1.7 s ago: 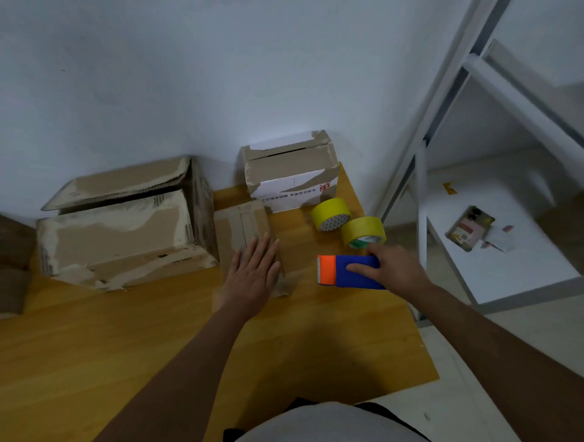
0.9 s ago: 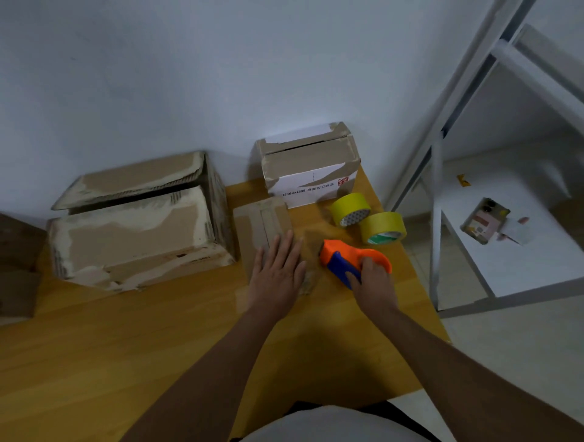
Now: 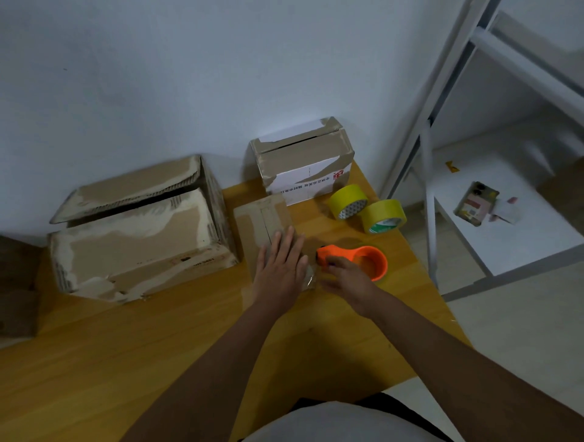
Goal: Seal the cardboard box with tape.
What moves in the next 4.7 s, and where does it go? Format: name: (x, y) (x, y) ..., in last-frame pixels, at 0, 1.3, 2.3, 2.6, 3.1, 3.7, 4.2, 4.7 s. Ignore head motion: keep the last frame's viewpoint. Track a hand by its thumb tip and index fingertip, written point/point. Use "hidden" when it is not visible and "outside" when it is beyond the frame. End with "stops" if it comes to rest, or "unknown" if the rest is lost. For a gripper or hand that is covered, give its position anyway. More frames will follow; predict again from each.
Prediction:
right hand: (325, 269)/(321, 255) (323, 272)/(313, 270) (310, 292)/(312, 290) (309, 292)/(324, 290) (314, 289)/(328, 287) (338, 287)/(330, 264) (324, 277)/(326, 273) (320, 267)/(326, 255)

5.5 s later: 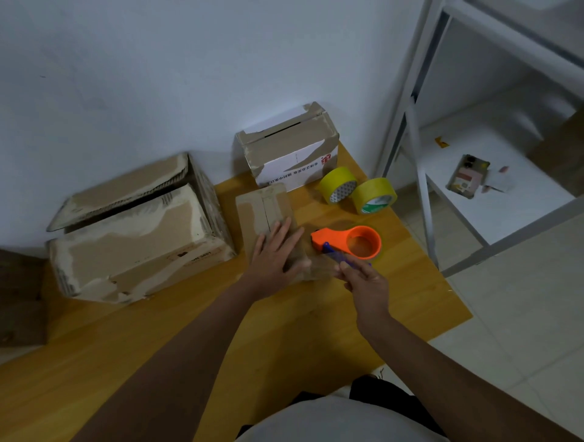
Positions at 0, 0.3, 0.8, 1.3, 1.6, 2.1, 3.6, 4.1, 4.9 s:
left hand: (308, 259)/(301, 227) (309, 275)/(302, 232) (310, 273)/(300, 233) (309, 272)/(301, 233) (308, 270)/(298, 232) (304, 268)/(297, 232) (239, 281)/(244, 285) (244, 273)/(252, 276) (262, 292)/(242, 260)
right hand: (342, 265)/(345, 256) (342, 267)/(345, 254) (339, 262)/(337, 257) (313, 253)/(318, 246) (307, 252)/(311, 246) (299, 263)/(301, 244) (257, 280)/(257, 244) stops

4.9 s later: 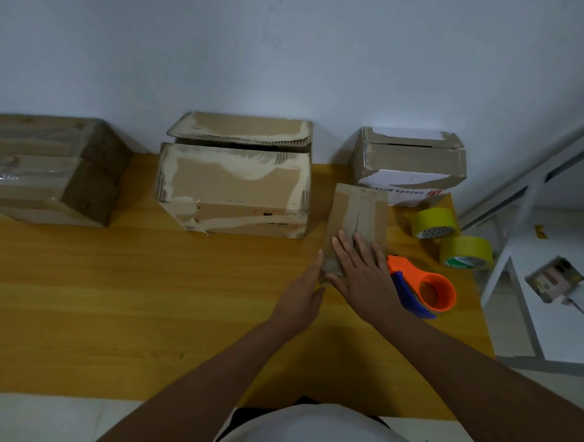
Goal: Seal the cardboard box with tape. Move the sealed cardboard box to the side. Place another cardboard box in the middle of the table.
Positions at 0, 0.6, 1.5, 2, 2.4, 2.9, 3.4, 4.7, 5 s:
small brown cardboard box: (356, 234) (341, 270) (197, 277) (6, 242) (44, 246) stops
white and brown printed cardboard box: (409, 166) (409, 166) (409, 166) (409, 166) (409, 166) (409, 166) (400, 168) (343, 288) (315, 289)
left hand: (326, 288)/(322, 249) (336, 290)/(333, 257) (241, 325)/(237, 278) (38, 246)/(34, 223) (147, 235)/(165, 219) (337, 206)/(357, 199) (379, 165)/(355, 153) (291, 262)/(287, 249) (260, 290)/(254, 279)
right hand: (328, 274)/(338, 240) (340, 323)/(327, 288) (250, 268)/(248, 266) (137, 254)/(158, 248) (176, 247)/(192, 231) (411, 231)/(415, 217) (454, 169)/(463, 168) (403, 312)/(432, 300) (358, 315)/(383, 297)

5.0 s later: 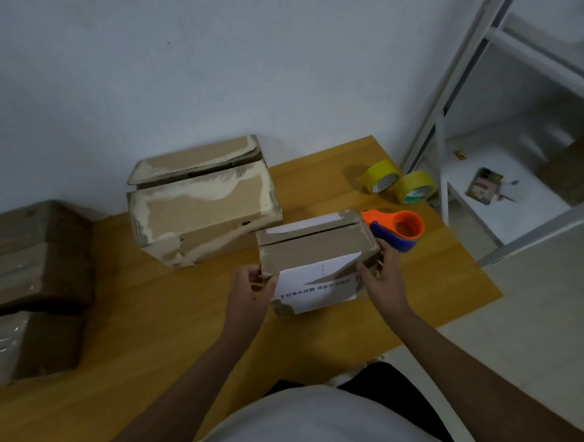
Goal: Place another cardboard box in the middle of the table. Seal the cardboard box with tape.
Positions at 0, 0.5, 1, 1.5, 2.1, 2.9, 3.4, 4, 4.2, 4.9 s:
orange and blue tape dispenser: (394, 227) (394, 227) (394, 227) (394, 227) (390, 225) (352, 223) (337, 226) (340, 226) (339, 228) (343, 233)
white and brown printed cardboard box: (317, 261) (336, 253) (337, 252) (332, 252) (336, 255) stops
left hand: (274, 277)/(265, 271) (311, 292)/(283, 256) (299, 263)/(281, 240) (337, 274)/(323, 241) (336, 274)/(323, 241) (334, 277)/(319, 243) (329, 275)/(313, 236) (300, 231)/(311, 242) (302, 240)/(310, 241) (253, 262)/(259, 269)
right hand: (360, 260)/(372, 237) (384, 264)/(390, 245) (391, 242)/(387, 232) (399, 237)/(395, 226) (397, 241)/(391, 209) (363, 203)/(367, 214) (340, 204)/(342, 214) (345, 206)/(344, 215) (343, 207)/(343, 215) (339, 219)/(344, 216)

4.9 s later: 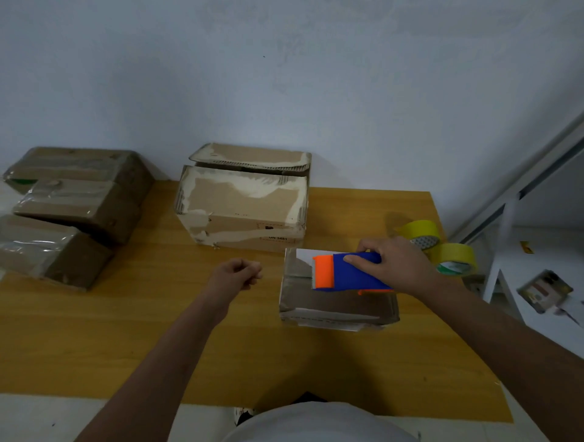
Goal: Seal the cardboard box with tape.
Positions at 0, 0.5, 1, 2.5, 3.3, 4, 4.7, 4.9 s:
orange and blue tape dispenser: (351, 272) (341, 270) (337, 271) (333, 271) (347, 270) (388, 270) (432, 276) (436, 280)
left hand: (257, 264)/(260, 272) (259, 268)/(260, 280) (268, 275)/(271, 286) (319, 311)/(308, 242) (316, 309)/(310, 245) (349, 316)/(346, 249) (354, 313)/(348, 248) (354, 314)/(347, 248)
right hand: (347, 256)/(357, 256) (332, 250)/(348, 252) (328, 250)/(348, 255) (325, 250)/(347, 256) (342, 254)/(345, 254) (379, 254)/(386, 256) (428, 262)/(424, 262) (435, 268)/(429, 265)

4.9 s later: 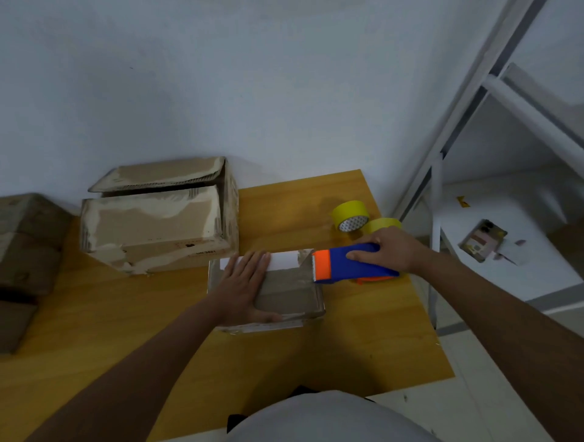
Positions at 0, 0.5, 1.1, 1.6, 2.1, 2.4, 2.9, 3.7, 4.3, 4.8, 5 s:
orange and blue tape dispenser: (353, 263) (359, 268) (356, 284) (385, 291) (364, 295) (351, 292) (375, 279) (339, 272) stops
left hand: (280, 316)/(267, 250) (318, 318)/(303, 252) (307, 324)/(302, 259) (308, 325)/(303, 259) (307, 325)/(301, 259) (309, 324)/(303, 260) (312, 325)/(303, 262) (310, 328)/(303, 264) (309, 326)/(303, 265) (308, 327)/(301, 265) (303, 326)/(300, 267)
right hand: (347, 253)/(347, 250) (357, 259)/(356, 257) (355, 275)/(351, 275) (390, 284)/(381, 281) (359, 284)/(364, 285) (351, 280)/(359, 276) (383, 272)/(393, 270) (338, 285)/(333, 289) (318, 285)/(319, 292) (330, 287)/(326, 281) (301, 288)/(313, 271)

